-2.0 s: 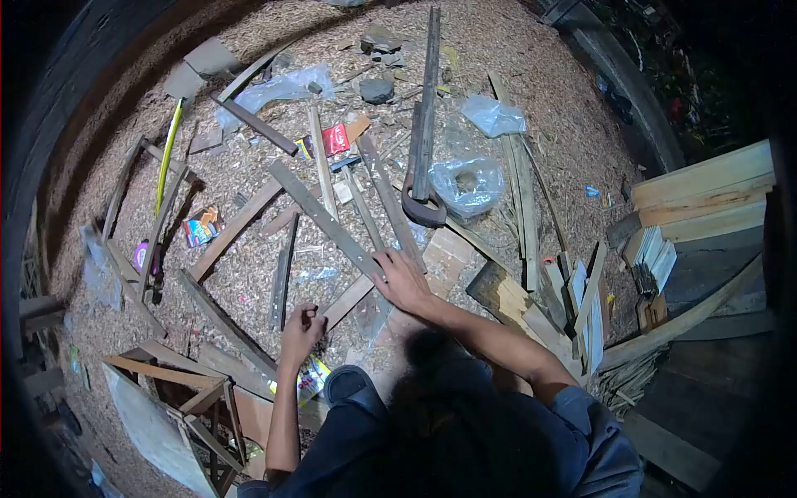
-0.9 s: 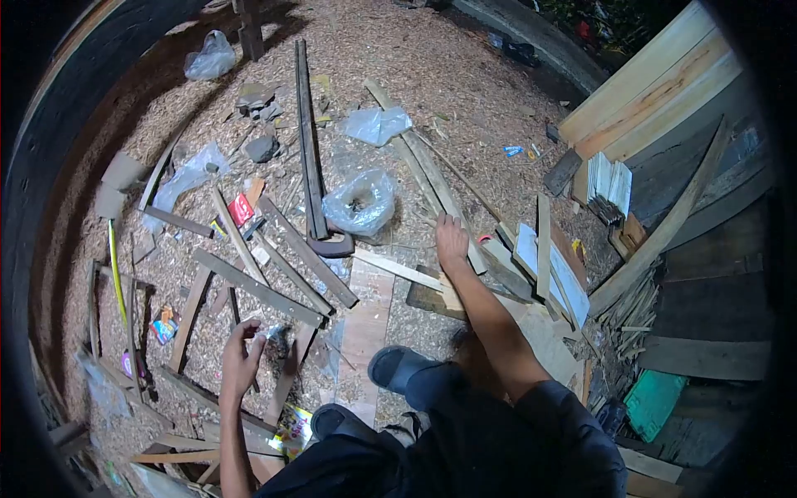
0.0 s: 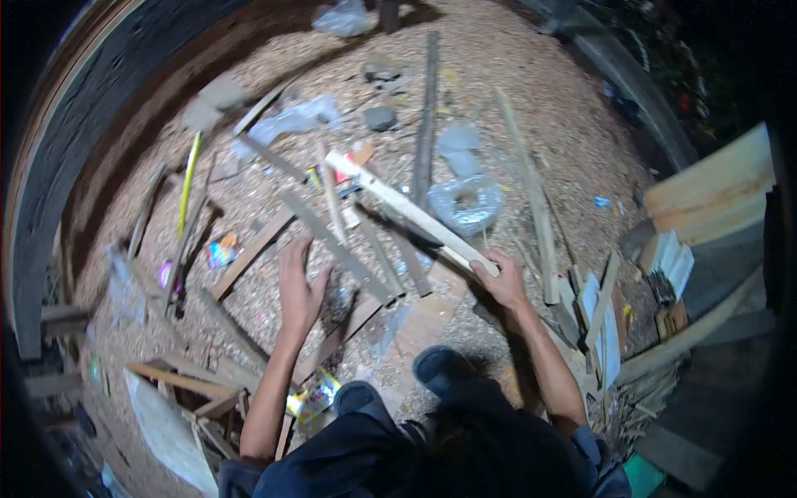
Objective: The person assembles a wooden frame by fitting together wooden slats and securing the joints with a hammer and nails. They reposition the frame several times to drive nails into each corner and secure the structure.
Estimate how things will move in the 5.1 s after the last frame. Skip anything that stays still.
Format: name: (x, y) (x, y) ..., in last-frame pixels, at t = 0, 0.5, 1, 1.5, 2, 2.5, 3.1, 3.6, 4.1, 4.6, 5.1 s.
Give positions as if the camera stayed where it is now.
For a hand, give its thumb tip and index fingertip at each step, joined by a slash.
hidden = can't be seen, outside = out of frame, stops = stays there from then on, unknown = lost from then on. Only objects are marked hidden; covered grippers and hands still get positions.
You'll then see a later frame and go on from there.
pale wooden slat with a hole: (411, 213) (340, 244) (288, 296) (288, 294) (290, 285) (292, 285) (305, 251) (350, 223) (342, 222) (335, 230) (335, 230)
short dark wooden slat: (298, 285) (298, 285) (298, 285) (298, 285) (298, 285) (298, 285) (298, 285) (298, 279) (307, 279) (375, 261) (469, 262)
left hand: (330, 265)/(309, 239) (316, 307)/(309, 299) (304, 302)/(310, 303) (265, 289)/(245, 279) (266, 276)/(244, 267) (266, 279)/(245, 271) (265, 261)/(245, 253) (304, 297)/(292, 281) (311, 282)/(305, 275) (366, 279)/(363, 266) (455, 215)/(448, 210)
right hand: (473, 262)/(482, 260) (438, 213)/(443, 209) (344, 321)/(336, 303) (352, 311)/(338, 300) (356, 310)/(342, 297) (356, 311)/(343, 299) (364, 291)/(351, 265) (382, 274)/(384, 251) (376, 288)/(379, 266) (408, 295)/(415, 266) (493, 293)/(501, 269)

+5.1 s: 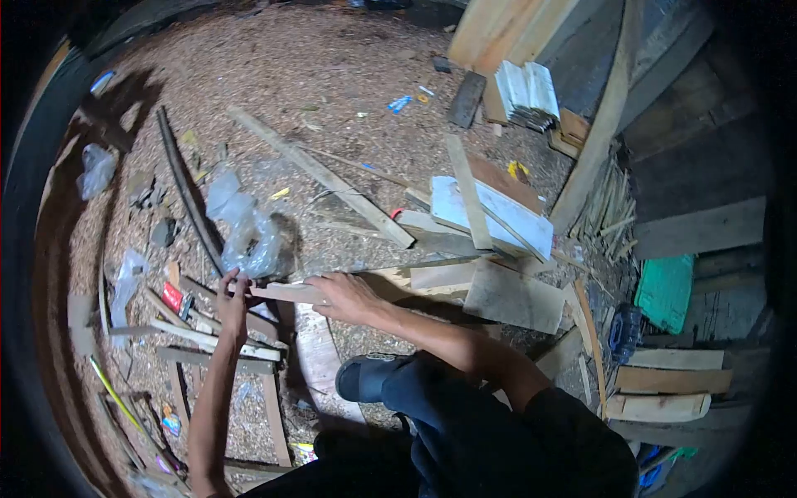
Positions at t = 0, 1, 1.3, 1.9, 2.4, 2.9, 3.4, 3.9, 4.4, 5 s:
short dark wooden slat: (289, 294) (375, 295) (374, 292) (382, 285) (380, 287) (377, 285) hidden hidden hidden hidden
long thin wooden strip: (438, 195) (438, 195) (438, 195) (438, 195) (444, 201) (430, 202) (399, 273) (399, 283) (319, 263) (244, 331)
white painted board: (492, 217) (493, 216) (502, 204) (515, 188) (475, 200) stops
short flat beige slat: (470, 192) (465, 180) (476, 168) (496, 161) stops
left hand: (241, 274)/(240, 269) (329, 308)/(325, 303) (324, 298)/(323, 298) (329, 289)/(321, 283) (329, 293)/(323, 287) (321, 290)/(306, 275) (327, 289)/(319, 268) (327, 295)/(311, 279) (231, 310)/(210, 306) (200, 413)/(201, 426)
right hand: (319, 309)/(310, 282) (468, 226)/(467, 214) (481, 207)/(487, 196) (502, 181)/(502, 174) (418, 206)/(424, 186) (405, 192)/(416, 192) (335, 282)/(347, 276) (387, 288)/(414, 285) (311, 284)/(306, 253) (254, 327)/(246, 306)

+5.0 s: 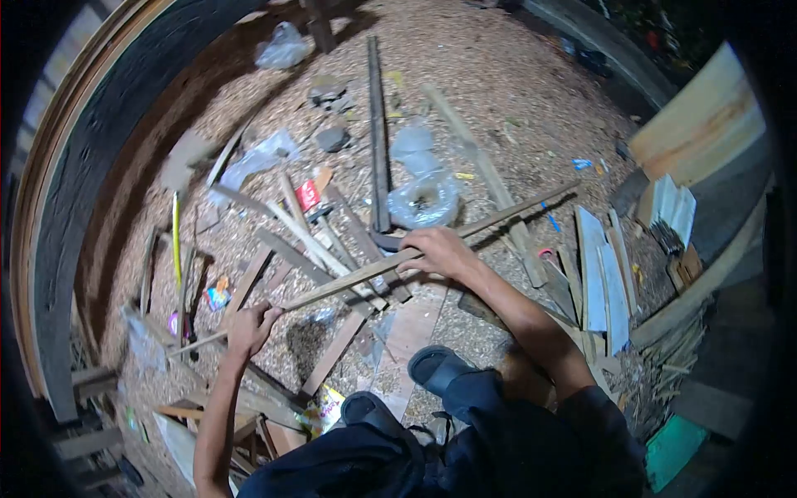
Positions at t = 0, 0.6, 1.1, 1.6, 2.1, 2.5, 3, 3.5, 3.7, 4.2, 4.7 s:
light tan wooden slat: (461, 270) (461, 270) (461, 270) (461, 270) (461, 270) (461, 270) (464, 266) (438, 290) (423, 293) (375, 288) (286, 301)
short dark wooden slat: hidden (503, 295) (503, 295) (503, 295) (505, 296) (513, 285) (497, 271) stops
long thin wooden strip: (380, 266) (405, 243) (444, 251) (543, 236) (536, 239) stops
left hand: (280, 309)/(265, 320) (288, 274)/(279, 261) (342, 253)/(313, 252) (338, 245)/(338, 226) (343, 269)/(343, 254) (339, 282)/(336, 273) (349, 287)/(347, 276) (370, 280)/(358, 251) (358, 296)/(359, 283) (306, 316)/(300, 308) (325, 340)/(325, 331)
right hand: (403, 269)/(406, 247) (440, 247)/(447, 231) (478, 263)/(502, 252) (542, 254)/(558, 252) (502, 291)/(502, 282) (507, 276)/(512, 260) (487, 280)/(489, 276) (504, 303)/(508, 317) (472, 304)/(476, 306) (433, 276)/(442, 269) (305, 303)/(306, 276)

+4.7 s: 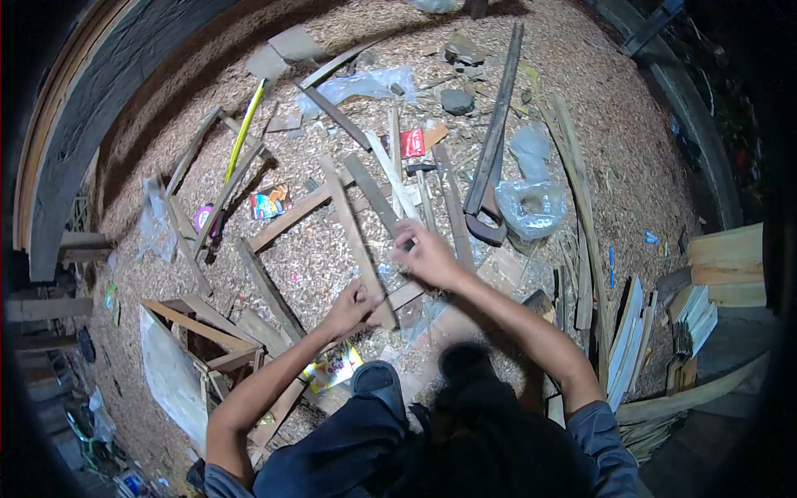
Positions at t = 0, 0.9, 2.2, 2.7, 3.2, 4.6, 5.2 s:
light tan wooden slat: (359, 244) (346, 255) (330, 258) (331, 255) (335, 259) (414, 193) (414, 193)
wide brown plywood board: (276, 405) (276, 405) (276, 405) (255, 407) (208, 424) (329, 269) (325, 265)
left hand: (384, 300)/(383, 290) (295, 240)/(304, 225) (303, 386)/(291, 373) (277, 396)/(265, 379) (184, 442)/(176, 434) (277, 255)/(273, 251) (289, 254)/(278, 253)
right hand: (388, 256)/(397, 228) (397, 291)/(386, 277) (396, 295)/(384, 281) (398, 294)/(385, 281) (399, 299)/(384, 278) (387, 326)/(382, 282) (383, 323)/(378, 281)

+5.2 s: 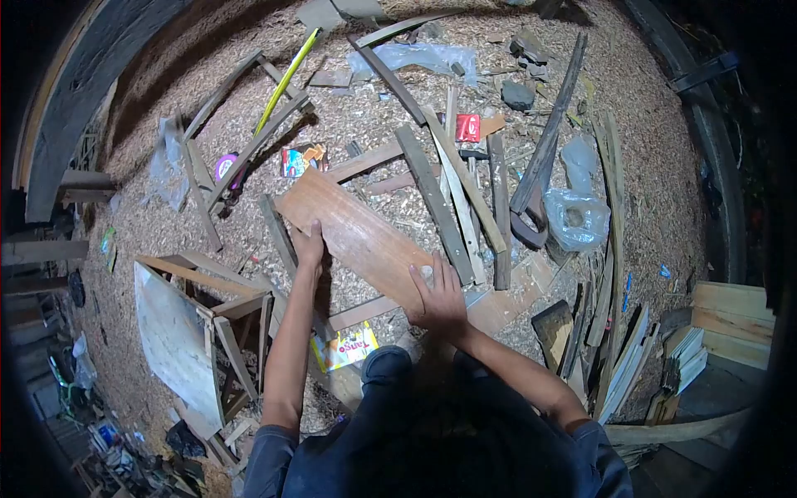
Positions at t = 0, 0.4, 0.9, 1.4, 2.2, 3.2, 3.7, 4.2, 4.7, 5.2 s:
pale wooden slat with a hole: (461, 205) (461, 205) (461, 205) (461, 205) (461, 205) (461, 205) (461, 185) (441, 184) (394, 208) (367, 231)
light tan wooden slat: (466, 179) (466, 179) (466, 179) (466, 179) (466, 179) (489, 155) (499, 164) stops
wide brown plywood board: (357, 239) (356, 247) (328, 256) (258, 273) (264, 295) (260, 292) stops
left hand: (317, 220)/(303, 216) (325, 231)/(323, 231) (292, 248)/(291, 242) (227, 255)/(214, 245) (290, 282)/(266, 261) (301, 279)/(274, 258) (299, 280)/(285, 264) (306, 271)/(296, 254) (320, 265)/(311, 250) (322, 197)/(324, 196)
right hand: (412, 309)/(416, 266) (410, 319)/(417, 269) (393, 335)/(402, 273) (437, 295)/(432, 278) (428, 298)/(422, 276) (509, 212)/(512, 202) (470, 231)/(477, 215) (468, 243)/(468, 227) (442, 268)/(442, 248) (424, 279)/(424, 250)

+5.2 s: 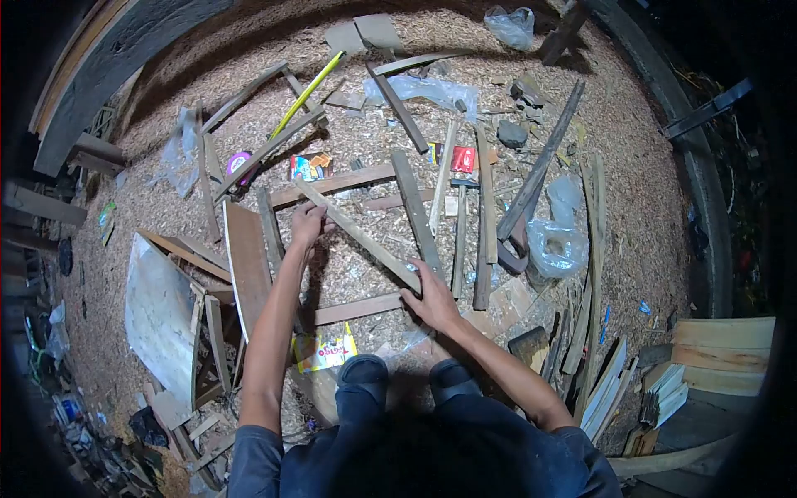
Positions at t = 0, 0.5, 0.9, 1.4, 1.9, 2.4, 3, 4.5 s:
left hand: (324, 204)/(325, 204) (316, 201)/(306, 203) (330, 193)/(321, 198) (351, 200)/(348, 206) (348, 201)/(344, 204) (343, 198)/(343, 204) (353, 221)/(350, 222) (365, 226)/(365, 230)
right hand: (408, 288)/(412, 260) (410, 293)/(410, 273) (421, 294)/(422, 273) (415, 325)/(412, 306) (424, 307)/(423, 298) (414, 300)/(420, 281) (418, 312)/(420, 295) (433, 288)/(435, 248)

